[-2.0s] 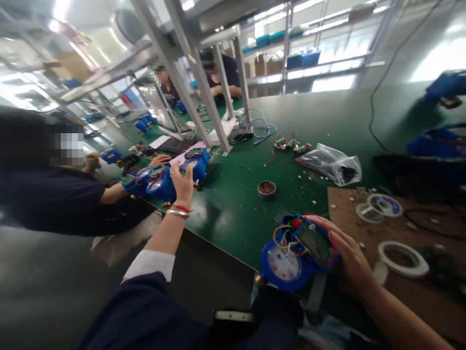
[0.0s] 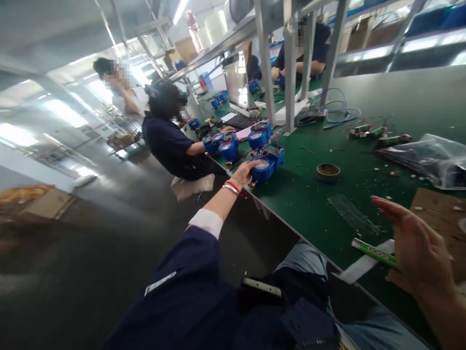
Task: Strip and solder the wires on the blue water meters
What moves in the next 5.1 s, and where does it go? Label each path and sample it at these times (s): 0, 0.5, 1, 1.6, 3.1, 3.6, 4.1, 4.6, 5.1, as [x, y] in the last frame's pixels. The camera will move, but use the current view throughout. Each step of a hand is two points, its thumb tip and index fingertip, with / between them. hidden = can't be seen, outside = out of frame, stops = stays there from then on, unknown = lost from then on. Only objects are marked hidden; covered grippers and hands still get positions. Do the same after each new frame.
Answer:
left hand: [261, 162]/[263, 163] [247, 157]/[250, 160] [310, 136]/[324, 127] [382, 185]/[390, 179] [318, 212]/[324, 213] [314, 214]/[320, 216] [313, 214]/[319, 216] [306, 210]/[313, 212] [311, 210]/[312, 202]

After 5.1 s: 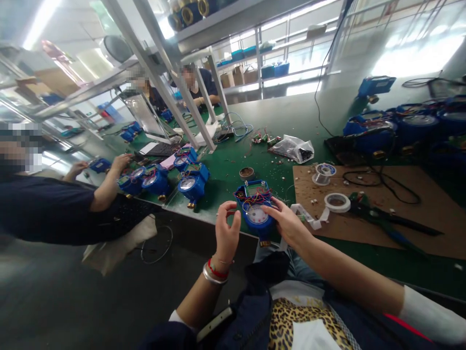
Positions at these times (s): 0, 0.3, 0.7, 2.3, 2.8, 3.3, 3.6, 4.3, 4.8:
blue water meter: [256, 209] [259, 209] [262, 208] hidden [267, 208] [265, 203] [265, 207] [256, 204] [256, 203]
green and black wire stripper: [382, 214] [382, 214] [382, 214] [382, 214] [382, 214] [378, 210] [402, 211] [298, 218] [297, 216]
small green packet: [288, 219] [287, 219] [285, 219] [306, 207] [306, 207] [306, 207] [306, 207] hidden hidden
left hand: [237, 212]/[237, 206] [251, 214]/[247, 206] [266, 208]/[270, 201] unknown
right hand: [262, 206]/[266, 195] [275, 212]/[275, 199] [289, 221]/[284, 212] [271, 203]/[270, 200] [289, 196]/[288, 199] [396, 228]/[397, 208] [411, 223]/[400, 210] [294, 227]/[287, 228] [294, 225]/[286, 227]

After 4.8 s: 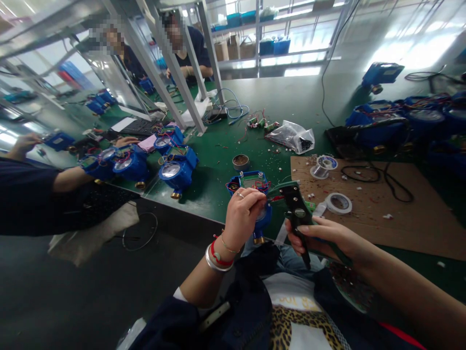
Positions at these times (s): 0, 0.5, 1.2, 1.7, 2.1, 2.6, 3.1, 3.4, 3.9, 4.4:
green and black wire stripper: [300, 216] [302, 212] [311, 217] [306, 221] [303, 219] [300, 218] [301, 216] [300, 217] [302, 216] [306, 216]
right hand: [300, 229]/[288, 229] [295, 229]/[292, 230] [311, 237]/[295, 230] [305, 242]/[289, 234] [302, 237]/[288, 230] [300, 236]/[287, 230] [301, 233]/[289, 228] [300, 232]/[288, 227] [302, 232]/[289, 227] [306, 232]/[292, 228]

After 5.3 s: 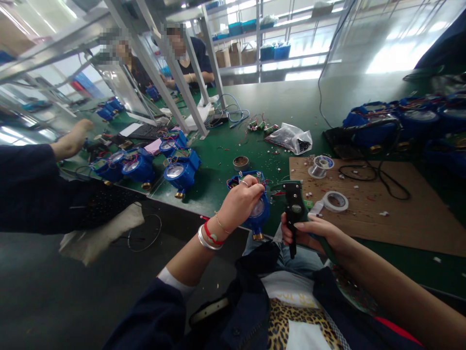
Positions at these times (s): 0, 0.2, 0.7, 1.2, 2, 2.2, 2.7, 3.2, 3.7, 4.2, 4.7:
green and black wire stripper: [295, 211] [292, 209] [287, 206] [282, 205] [278, 205] [279, 204] [279, 204] [287, 212] [312, 195] [299, 180] [299, 180]
left hand: [263, 193]/[265, 192] [261, 189]/[261, 192] [261, 189]/[262, 191] [259, 188]/[261, 190] [257, 188]/[261, 190] [258, 188]/[260, 190] [258, 188]/[262, 189] [258, 190]/[261, 192] [255, 196]/[260, 194] [253, 194]/[260, 194] [253, 198]/[259, 197]
right hand: [296, 226]/[285, 222] [292, 224]/[281, 221] [284, 219]/[277, 219] [280, 217]/[275, 219] [275, 218]/[275, 221] [276, 219]/[274, 221] [276, 219]/[276, 222] [280, 228]/[276, 224] [308, 204]/[312, 198] [302, 144]/[301, 146] [299, 139]/[302, 136]

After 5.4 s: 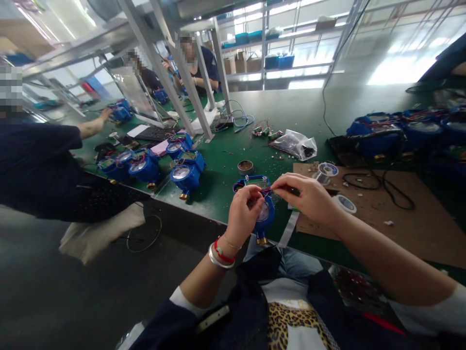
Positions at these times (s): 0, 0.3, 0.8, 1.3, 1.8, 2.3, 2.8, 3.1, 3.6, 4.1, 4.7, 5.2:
blue water meter: [259, 204] [258, 204] [258, 205] [259, 207] [259, 205] [259, 206] [258, 205] [256, 204] [256, 200] [257, 202] [262, 213] [261, 215]
round flux tin: [245, 167] [245, 167] [245, 167] [245, 167] [245, 167] [245, 167] [245, 167] [245, 167] [245, 166] [279, 159] [281, 200] [275, 202]
black heat-shrink tubing pieces: [277, 190] [277, 186] [271, 188] [265, 193] hidden hidden hidden hidden hidden hidden hidden hidden
right hand: [276, 192]/[273, 191] [276, 192]/[273, 182] [276, 193]/[267, 185] [269, 197]/[259, 187] [265, 197]/[258, 185] [264, 199]/[264, 200] [267, 191]/[265, 196] [268, 168]/[269, 173] [243, 176]/[244, 155] [274, 174]/[281, 141] [282, 215]/[273, 185] [278, 216]/[263, 190]

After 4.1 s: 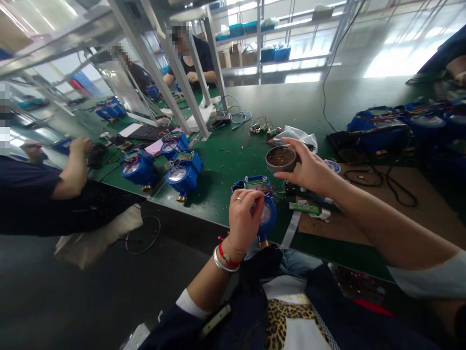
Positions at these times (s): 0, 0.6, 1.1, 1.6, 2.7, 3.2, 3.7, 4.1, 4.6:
blue water meter: [259, 206] [264, 218] [264, 220] [262, 212] stops
round flux tin: [281, 159] [284, 204] [278, 206] [299, 165] [286, 168] stops
right hand: [276, 176]/[283, 140] [286, 219]/[276, 189] [281, 221]/[265, 194] [292, 175]/[302, 151] [270, 201]/[268, 201] [269, 200]/[264, 200] [268, 201]/[270, 201] [267, 205]/[267, 204] [269, 206]/[265, 205]

